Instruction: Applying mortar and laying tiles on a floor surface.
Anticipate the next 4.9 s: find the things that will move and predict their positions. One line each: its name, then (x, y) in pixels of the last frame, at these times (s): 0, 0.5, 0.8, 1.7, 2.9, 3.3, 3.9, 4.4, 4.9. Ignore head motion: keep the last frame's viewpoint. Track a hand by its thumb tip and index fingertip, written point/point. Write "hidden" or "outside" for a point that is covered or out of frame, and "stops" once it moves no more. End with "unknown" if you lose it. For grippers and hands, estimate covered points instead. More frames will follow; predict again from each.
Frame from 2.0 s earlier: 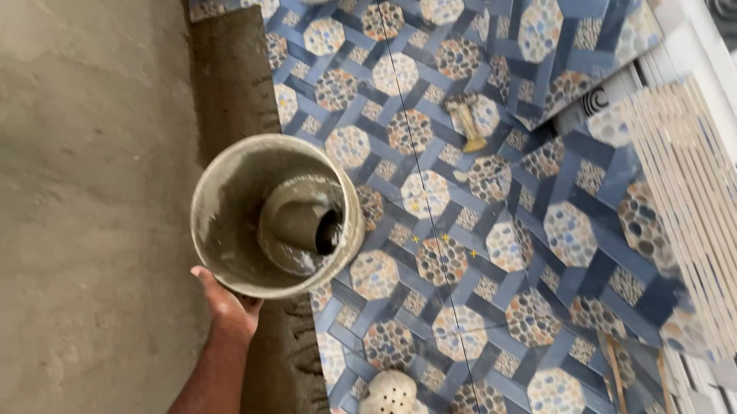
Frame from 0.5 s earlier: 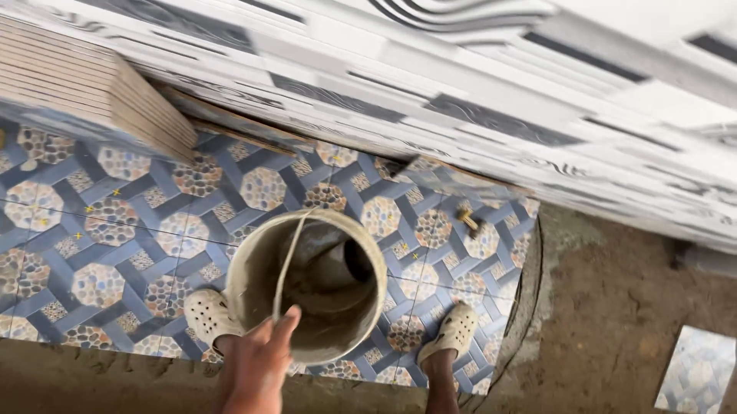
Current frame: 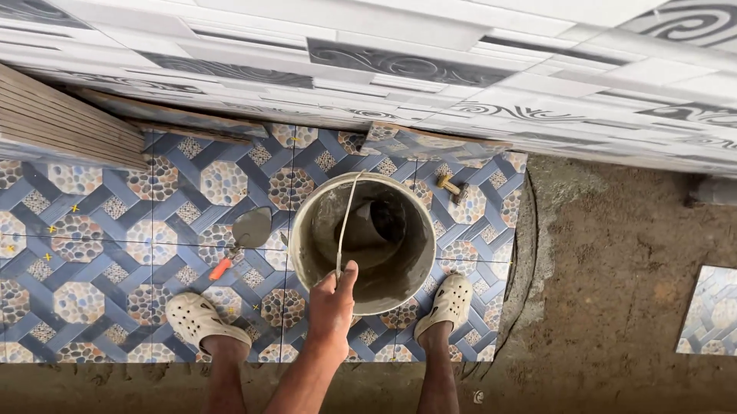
white mortar-stained bucket: (363, 244) (407, 242) (392, 248) (358, 223) (349, 219) (342, 217) (346, 223) stops
mortar-coated plastic mug: (378, 222) (411, 220) (398, 225) (378, 203) (320, 195) (320, 188) (342, 186) (327, 210) (315, 222)
left hand: (352, 266)/(348, 295) (400, 228)/(400, 247) (412, 225)/(410, 248) (261, 216)/(236, 215) (264, 142)/(266, 171) (260, 144)/(264, 171) (266, 156)/(270, 187) (268, 155)/(260, 181) (264, 149)/(270, 178)
right hand: (435, 304)/(442, 292) (424, 298)/(427, 286) (426, 300)/(428, 289) (415, 316)/(415, 307) (321, 215)/(325, 210) (327, 216)/(329, 209) (341, 208)/(340, 205) (337, 199)/(339, 195) (327, 201)/(331, 207)

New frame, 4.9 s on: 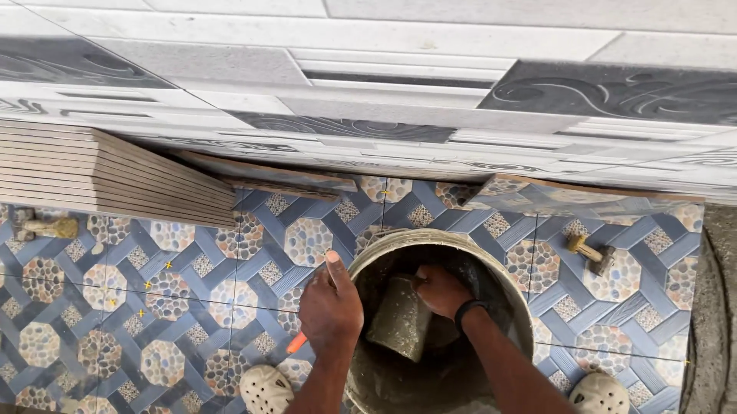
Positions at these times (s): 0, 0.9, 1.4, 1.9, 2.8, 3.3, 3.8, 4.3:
white mortar-stained bucket: (435, 327) (425, 327) (420, 329) (406, 347) (397, 333) (387, 331) (387, 332) (395, 329)
mortar-coated plastic mug: (401, 316) (408, 294) (418, 373) (401, 331) (406, 282) (370, 334) (374, 321) (410, 285)
left hand: (333, 255)/(343, 279) (327, 249)/(331, 279) (333, 259)/(322, 263) (324, 248)/(302, 236) (318, 244)/(308, 250) (312, 245)/(306, 257) (312, 245)/(316, 272) (331, 243)/(315, 272)
right hand: (413, 285)/(418, 289) (420, 298)/(415, 283) (416, 337)/(421, 325) (415, 304)/(419, 297) (403, 293)/(398, 278) (382, 294)/(389, 297) (386, 300)/(394, 290) (405, 299)/(406, 296)

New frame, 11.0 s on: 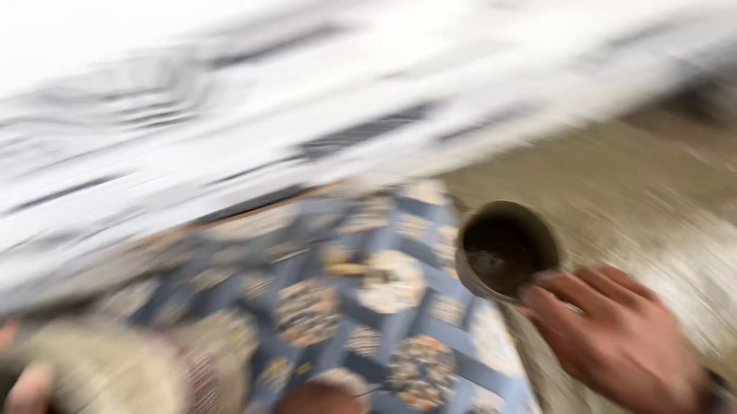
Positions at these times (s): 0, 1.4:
white mortar-stained bucket: (109, 370) (10, 380)
left hand: (13, 365)/(2, 336) outside

